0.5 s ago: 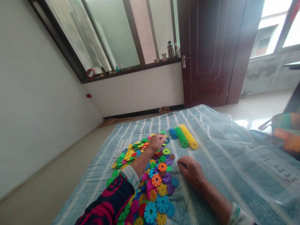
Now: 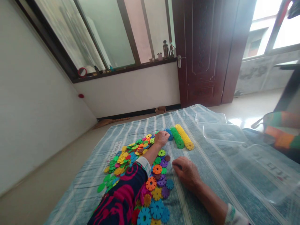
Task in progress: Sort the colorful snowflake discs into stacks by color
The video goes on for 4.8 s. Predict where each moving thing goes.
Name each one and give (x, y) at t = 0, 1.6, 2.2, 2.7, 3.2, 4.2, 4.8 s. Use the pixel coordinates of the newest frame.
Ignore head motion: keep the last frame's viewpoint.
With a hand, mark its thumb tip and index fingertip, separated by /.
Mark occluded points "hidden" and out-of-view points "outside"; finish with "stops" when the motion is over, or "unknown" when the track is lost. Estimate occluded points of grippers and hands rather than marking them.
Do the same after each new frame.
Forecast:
left hand: (170, 135)/(169, 137) (152, 149)/(154, 151) (147, 160)/(150, 159) (139, 158)/(139, 158) (131, 162)/(132, 163) (123, 163)/(127, 164) (128, 169)/(128, 172)

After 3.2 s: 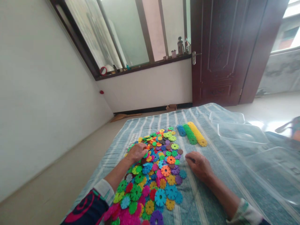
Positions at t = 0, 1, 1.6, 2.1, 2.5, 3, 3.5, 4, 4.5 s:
blue snowflake disc: hidden hidden hidden (143, 148) (171, 136) (181, 131) (183, 132) (183, 131) (184, 135)
left hand: (147, 150)/(147, 151) (140, 150)/(143, 151) (144, 156)/(144, 158) (143, 147)/(145, 150) (169, 136)/(170, 141) (183, 130)/(181, 132) (183, 135)/(183, 131) (183, 134)/(183, 132) (148, 158)/(149, 163)

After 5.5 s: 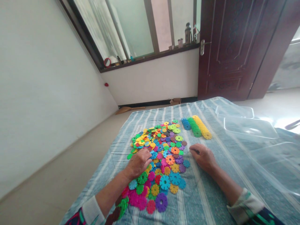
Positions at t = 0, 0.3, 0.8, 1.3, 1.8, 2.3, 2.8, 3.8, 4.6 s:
blue snowflake disc: (154, 155) (153, 155) (168, 133) (183, 125) (185, 127) (187, 126) (188, 127) (188, 127) hidden
blue snowflake disc: hidden hidden hidden hidden hidden hidden hidden (158, 145) (185, 126)
left hand: (151, 160)/(151, 162) (149, 155)/(150, 159) (168, 133)/(169, 137) (186, 124)/(184, 124) (185, 126)/(184, 125) (187, 128)/(187, 126) (176, 128)/(177, 129) (159, 144)/(157, 149) (187, 125)/(184, 127)

